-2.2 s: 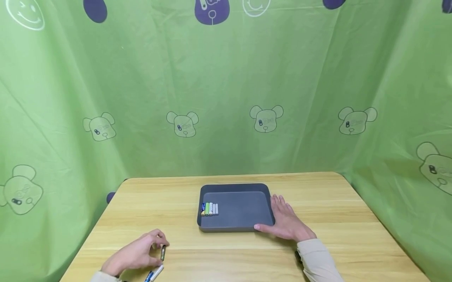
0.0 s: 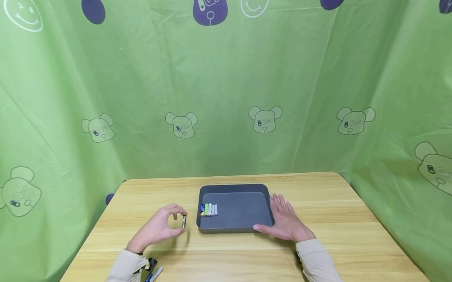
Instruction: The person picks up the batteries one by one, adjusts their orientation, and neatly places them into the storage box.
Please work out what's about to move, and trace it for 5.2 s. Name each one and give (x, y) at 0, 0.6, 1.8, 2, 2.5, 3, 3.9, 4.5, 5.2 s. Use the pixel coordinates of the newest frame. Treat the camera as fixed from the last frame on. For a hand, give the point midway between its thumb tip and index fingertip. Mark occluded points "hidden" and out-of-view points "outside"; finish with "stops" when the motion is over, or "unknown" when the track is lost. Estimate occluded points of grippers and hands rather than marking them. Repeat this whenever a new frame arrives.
black battery: (184, 222) (192, 213) (209, 205) (211, 204) (216, 205) (218, 208) stops
left hand: (198, 221) (206, 212) (222, 204) (225, 204) (229, 205) (231, 207) stops

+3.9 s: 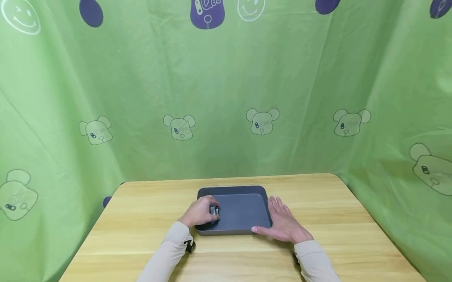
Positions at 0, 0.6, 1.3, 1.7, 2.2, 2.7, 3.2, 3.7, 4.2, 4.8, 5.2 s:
left hand: (231, 210) (230, 210) (230, 211) (228, 205) (215, 197) (195, 209) (177, 241) (167, 271) (165, 279) stops

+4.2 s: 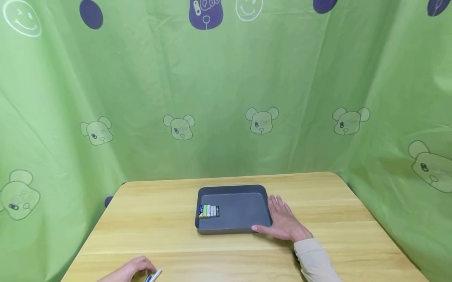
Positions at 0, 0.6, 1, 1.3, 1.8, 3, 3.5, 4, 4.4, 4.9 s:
blue battery: (148, 278) (147, 276) (147, 276) (149, 269) (168, 251) (195, 221) (202, 211) (211, 206) (215, 205) (219, 207)
left hand: (165, 277) (164, 276) (164, 275) (166, 268) (184, 250) (210, 220) (216, 211) (224, 206) (228, 205) (232, 206)

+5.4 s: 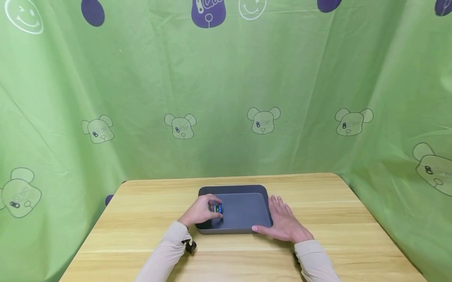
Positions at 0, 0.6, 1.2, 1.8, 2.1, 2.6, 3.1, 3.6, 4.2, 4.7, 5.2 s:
left hand: (233, 208) (235, 209) (235, 210) (234, 210) (234, 209) (223, 199) (200, 208) (181, 236) (172, 273) stops

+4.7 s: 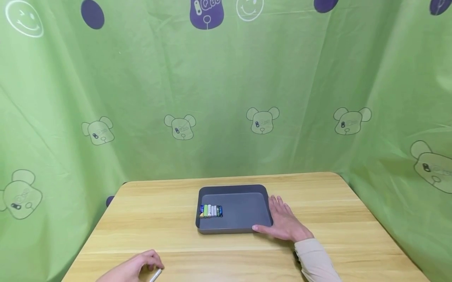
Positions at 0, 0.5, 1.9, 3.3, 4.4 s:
white battery: (156, 275) (154, 275) (173, 258) (204, 218) (218, 205)
left hand: (174, 275) (171, 274) (187, 257) (217, 217) (230, 204)

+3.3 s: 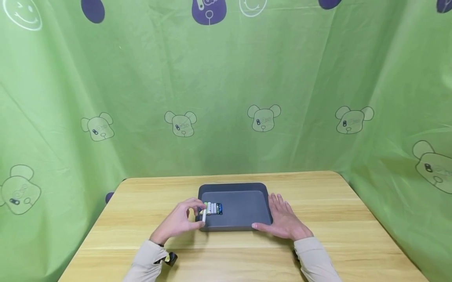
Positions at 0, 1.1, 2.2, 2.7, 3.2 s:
white battery: (204, 215) (218, 203) (222, 205) stops
left hand: (217, 215) (231, 202) (235, 205) stops

